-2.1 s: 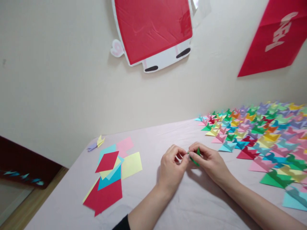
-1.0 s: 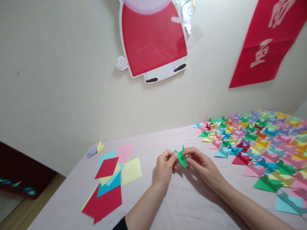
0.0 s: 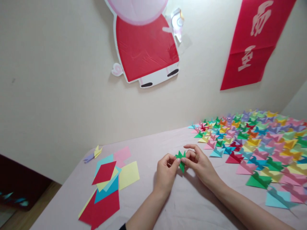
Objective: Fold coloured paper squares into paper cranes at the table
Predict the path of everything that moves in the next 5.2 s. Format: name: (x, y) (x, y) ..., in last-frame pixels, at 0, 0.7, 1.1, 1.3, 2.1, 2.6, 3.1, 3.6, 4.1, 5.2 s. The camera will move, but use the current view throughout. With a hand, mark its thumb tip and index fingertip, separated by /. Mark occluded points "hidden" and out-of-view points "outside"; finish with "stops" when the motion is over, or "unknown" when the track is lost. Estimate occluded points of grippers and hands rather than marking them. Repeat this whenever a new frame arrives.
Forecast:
green paper crane: (181, 160) (179, 156) (179, 157) (180, 161) (182, 162) (181, 161) (178, 158) (181, 159) (183, 160) (225, 167)
left hand: (181, 159)/(178, 164) (179, 160)/(176, 161) (177, 161)/(170, 157) (179, 164)/(173, 157) (185, 168)/(181, 174) (185, 166)/(182, 173) (183, 162)/(183, 166) (184, 164)/(182, 169) (184, 165)/(186, 170) (180, 165)/(185, 166)
right hand: (181, 157)/(184, 150) (180, 158)/(186, 159) (179, 159)/(181, 155) (179, 159)/(181, 162) (183, 154)/(184, 160) (181, 158)/(187, 164) (182, 156)/(186, 164) (184, 154)/(184, 159) (184, 154)/(187, 163) (229, 160)/(231, 166)

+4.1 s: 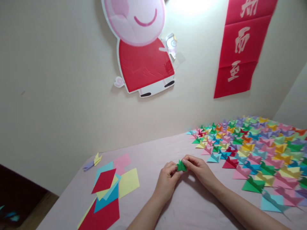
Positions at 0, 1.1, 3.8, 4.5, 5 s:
green paper crane: (181, 166) (222, 171) (222, 168) stops
pale yellow paper square: (129, 182) (129, 182) (148, 187) (163, 185) (180, 194)
left hand: (183, 171)/(185, 176) (178, 171)/(183, 172) outside/(170, 198) (169, 205)/(166, 203) outside/(174, 197)
right hand: (182, 160)/(185, 169) (225, 165)/(228, 171) (167, 209)/(158, 200) (172, 200)/(171, 207) (186, 194)/(189, 201)

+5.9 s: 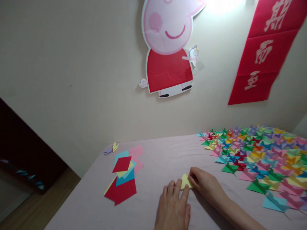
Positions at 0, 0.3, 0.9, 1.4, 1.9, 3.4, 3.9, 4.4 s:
left hand: (191, 205)/(188, 186) (196, 208)/(190, 187) (193, 206)/(190, 189) (180, 204)/(177, 191) (178, 197)/(176, 169) (194, 206)/(190, 187) (195, 206)/(189, 186) (198, 210)/(190, 189)
right hand: (191, 176)/(191, 180) (191, 176)/(191, 180) (196, 186)/(189, 178) (211, 188)/(197, 176) (200, 189)/(192, 184) (193, 181)/(190, 183) (194, 181)/(191, 184) (192, 184)/(189, 183)

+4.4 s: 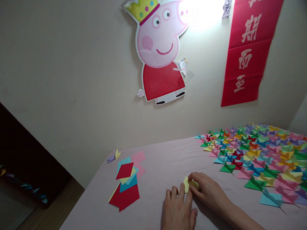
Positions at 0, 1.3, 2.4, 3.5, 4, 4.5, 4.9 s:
left hand: (199, 211)/(191, 190) (182, 209)/(174, 182) (189, 212)/(183, 183) (203, 224)/(190, 192) (203, 225)/(192, 193) (206, 229)/(192, 196) (200, 229)/(184, 199)
right hand: (193, 185)/(189, 184) (199, 194)/(193, 185) (195, 184)/(196, 187) (193, 182)/(193, 186) (194, 181)/(192, 184) (197, 192)/(190, 184) (207, 193)/(194, 177)

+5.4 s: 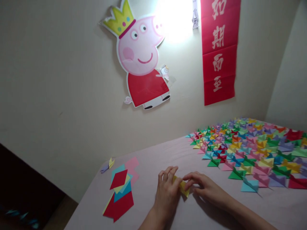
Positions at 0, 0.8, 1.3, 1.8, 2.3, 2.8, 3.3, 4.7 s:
pale yellow paper square: (183, 187) (174, 194) (178, 193) (179, 194) stops
left hand: (180, 184)/(183, 179) (166, 209)/(173, 209) (176, 208)/(177, 206) (189, 223)/(183, 198) outside/(184, 201) outside/(184, 201) outside/(183, 198) (182, 219)/(170, 194)
right hand: (197, 192)/(184, 182) (195, 200)/(180, 198) (183, 195)/(185, 201) (185, 188)/(183, 190) (183, 186)/(182, 189) (182, 186)/(182, 188) (183, 189)/(180, 186) (189, 198)/(181, 187)

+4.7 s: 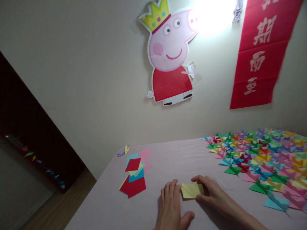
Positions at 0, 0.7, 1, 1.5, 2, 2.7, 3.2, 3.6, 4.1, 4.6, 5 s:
pale yellow paper square: (192, 191) (185, 158) (182, 161) (183, 162) (183, 161) (184, 165) (184, 163) (185, 162) (185, 163) (186, 163) (187, 157)
left hand: (191, 213)/(181, 188) (182, 154)/(179, 154) (180, 155)/(174, 151) (181, 157)/(179, 153) (182, 157)/(180, 154) (183, 158)/(184, 155) (187, 161)/(188, 161) (184, 159)/(184, 161) (185, 160)/(185, 162) (185, 158)/(184, 161) (188, 161)/(187, 166)
right hand: (201, 196)/(193, 184) (191, 159)/(189, 152) (190, 161)/(187, 161) (190, 162)/(189, 163) (190, 163)/(188, 165) (189, 165)/(188, 167) (189, 161)/(188, 164) (189, 159)/(191, 163) (189, 160)/(189, 160) (189, 160)/(192, 164) (190, 167)/(191, 168)

